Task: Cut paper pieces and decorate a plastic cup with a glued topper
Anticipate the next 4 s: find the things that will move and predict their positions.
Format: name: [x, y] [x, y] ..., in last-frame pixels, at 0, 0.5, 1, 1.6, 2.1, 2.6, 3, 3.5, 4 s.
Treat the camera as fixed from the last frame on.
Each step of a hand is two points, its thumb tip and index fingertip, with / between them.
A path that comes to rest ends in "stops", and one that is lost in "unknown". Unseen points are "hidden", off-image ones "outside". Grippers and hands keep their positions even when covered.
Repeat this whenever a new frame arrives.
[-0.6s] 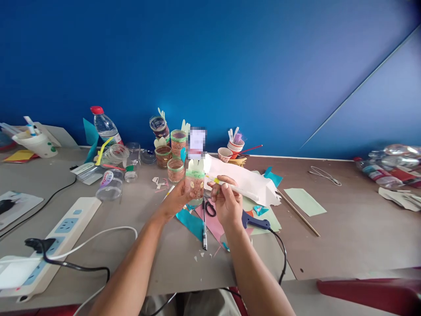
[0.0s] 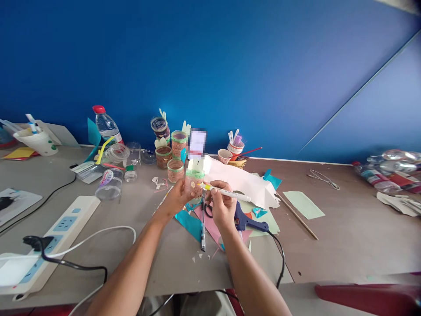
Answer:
white marker with exposed yellow tip: [224, 192] [224, 195] [224, 194] [228, 191] [228, 190] [226, 195] [218, 198] stops
left hand: [198, 190]/[197, 181] [199, 192]/[194, 178] [199, 192]/[193, 179] [197, 191]/[195, 177] [196, 191]/[195, 179] [197, 188]/[190, 179] stops
right hand: [213, 187]/[209, 186] [210, 189]/[207, 188] [211, 187]/[209, 187] [216, 183]/[214, 185] [216, 183]/[214, 185] [213, 187]/[210, 187] [205, 192]/[202, 190] stops

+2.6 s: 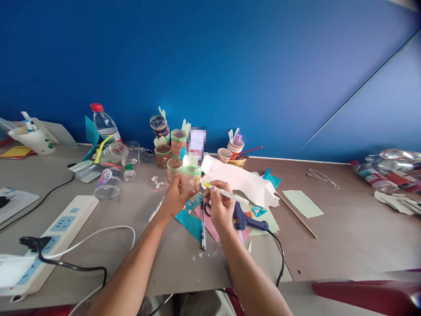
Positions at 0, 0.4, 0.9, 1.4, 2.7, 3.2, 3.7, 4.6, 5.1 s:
white marker with exposed yellow tip: [227, 194] [219, 198] [216, 199] [217, 197] [217, 197] [218, 197] [230, 191] [214, 205] [221, 202]
right hand: [214, 187]/[211, 187] [206, 191]/[203, 189] [203, 192]/[200, 187] [205, 190]/[202, 187] [209, 188]/[208, 177] [211, 187]/[210, 177] [227, 186]/[218, 176] [207, 194]/[205, 180] [209, 193]/[202, 188]

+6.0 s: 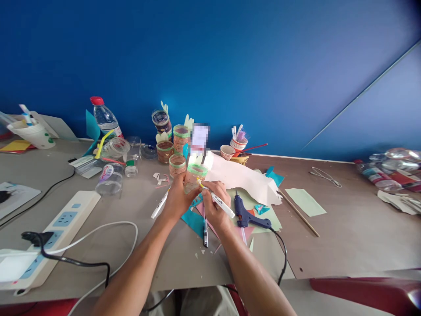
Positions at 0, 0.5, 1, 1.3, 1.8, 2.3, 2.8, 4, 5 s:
white marker with exposed yellow tip: [218, 201] [219, 200] [221, 199] [221, 199] [222, 198] [226, 196] [228, 196] [229, 190] [233, 193]
left hand: [201, 186]/[192, 174] [201, 185]/[192, 174] [202, 184]/[192, 173] [202, 183]/[192, 174] [200, 183]/[192, 175] [201, 183]/[193, 176] [202, 183]/[196, 175] [200, 181]/[198, 174] [201, 182]/[201, 174]
right hand: [205, 190]/[200, 186] [207, 188]/[201, 185] [208, 187]/[203, 184] [209, 187]/[203, 184] [210, 187]/[204, 183] [214, 186]/[208, 183] [215, 184]/[208, 182] [223, 183]/[214, 181] [221, 182]/[213, 180]

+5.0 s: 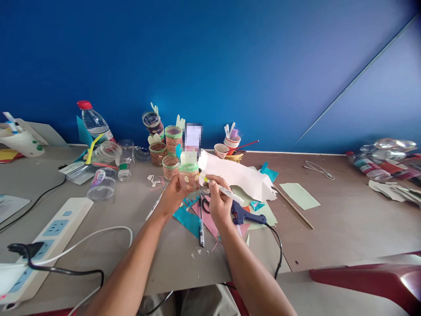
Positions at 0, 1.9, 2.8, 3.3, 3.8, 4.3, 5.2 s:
white marker with exposed yellow tip: [224, 191] [216, 198] [216, 201] [215, 202] [215, 202] [217, 202] [224, 195]
right hand: [212, 181]/[204, 180] [203, 189]/[195, 186] [204, 187]/[199, 176] [205, 188]/[200, 177] [205, 187]/[201, 176] [207, 188]/[202, 178] [210, 185]/[203, 182]

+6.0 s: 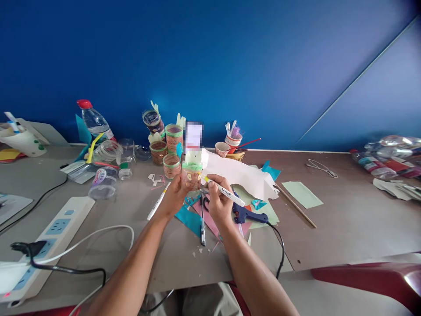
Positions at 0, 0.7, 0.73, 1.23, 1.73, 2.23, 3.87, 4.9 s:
white marker with exposed yellow tip: [226, 192] [225, 193] [225, 193] [222, 195] [221, 195] [223, 193] [208, 200] [213, 197]
right hand: [213, 182]/[206, 179] [211, 184]/[206, 181] [212, 183]/[207, 180] [210, 186]/[205, 183] [209, 186]/[205, 184] [211, 184]/[206, 181] [196, 193]/[190, 188] [200, 189]/[194, 187]

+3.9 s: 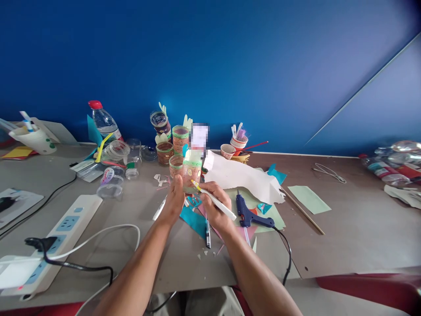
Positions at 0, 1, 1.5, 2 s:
white marker with exposed yellow tip: [215, 202] [220, 199] [225, 196] [215, 203]
right hand: [203, 194]/[198, 190] [208, 190]/[201, 189] [213, 188]/[207, 187] [204, 194]/[197, 191]

